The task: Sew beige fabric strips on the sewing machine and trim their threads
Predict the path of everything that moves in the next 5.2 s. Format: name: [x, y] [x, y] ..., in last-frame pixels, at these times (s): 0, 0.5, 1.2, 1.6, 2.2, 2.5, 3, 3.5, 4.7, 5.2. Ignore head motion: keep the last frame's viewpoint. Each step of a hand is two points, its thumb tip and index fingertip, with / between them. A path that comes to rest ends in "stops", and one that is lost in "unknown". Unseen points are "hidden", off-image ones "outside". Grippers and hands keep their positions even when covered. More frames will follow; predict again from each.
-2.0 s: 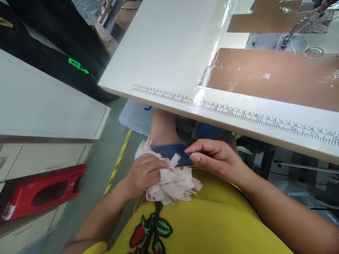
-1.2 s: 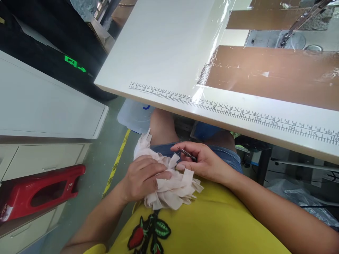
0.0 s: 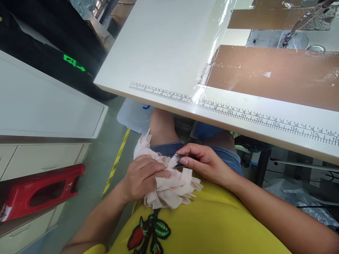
black thread snips: [181, 158] [181, 158] [180, 159] [179, 158] [180, 156] [180, 155] [179, 156] [179, 155] [220, 144] hidden
right hand: [182, 160]/[177, 157] [181, 159]/[178, 157] [181, 161]/[176, 158] [180, 160]/[177, 158] [180, 157]/[178, 157] [182, 156]/[179, 156] [182, 159]/[178, 157] [181, 156]/[179, 156] [215, 143]/[210, 149] [197, 158]/[197, 151]

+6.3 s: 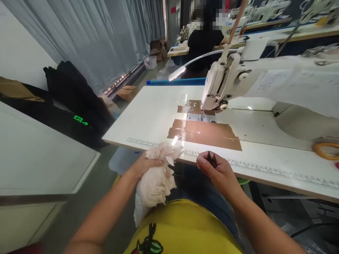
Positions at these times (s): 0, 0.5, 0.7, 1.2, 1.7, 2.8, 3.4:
bundle of beige fabric strips: [157, 175] [157, 180] [158, 180] [157, 180] [160, 182] [165, 188] [156, 182]
black thread snips: [211, 159] [193, 175] [187, 175] [203, 186] [198, 175] [184, 170] [197, 167]
left hand: [164, 163]/[165, 156] [165, 166]/[166, 158] [167, 168]/[167, 160] [166, 168]/[167, 159] [168, 169]/[167, 163] [176, 175]/[175, 168] [165, 172]/[166, 161]
right hand: [199, 159]/[200, 166] [178, 177]/[178, 172] [182, 176]/[185, 182] [192, 189]/[195, 193] [193, 178]/[191, 173] [182, 168]/[181, 168] [188, 168]/[188, 164]

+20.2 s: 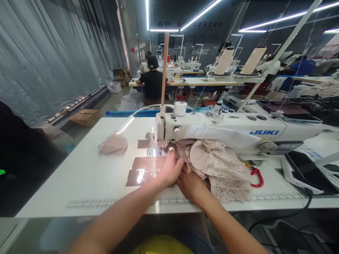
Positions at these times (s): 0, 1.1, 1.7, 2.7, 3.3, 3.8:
black thread snips: [164, 183] [164, 183] [156, 184] [150, 163] [136, 164] [133, 157]
beige lace fabric piece: [113, 145] [113, 145] [113, 145] [108, 159] [93, 180] [93, 176]
left hand: [182, 156]/[178, 148] [188, 145]/[185, 144] [130, 158]/[132, 147] [114, 145]/[112, 150] [102, 162]/[111, 159] [98, 159]/[104, 150]
right hand: [177, 176]/[171, 166] [194, 172]/[191, 165] [163, 193]/[154, 188] [124, 167]/[128, 170] [108, 164]/[113, 171] [103, 159]/[110, 163]

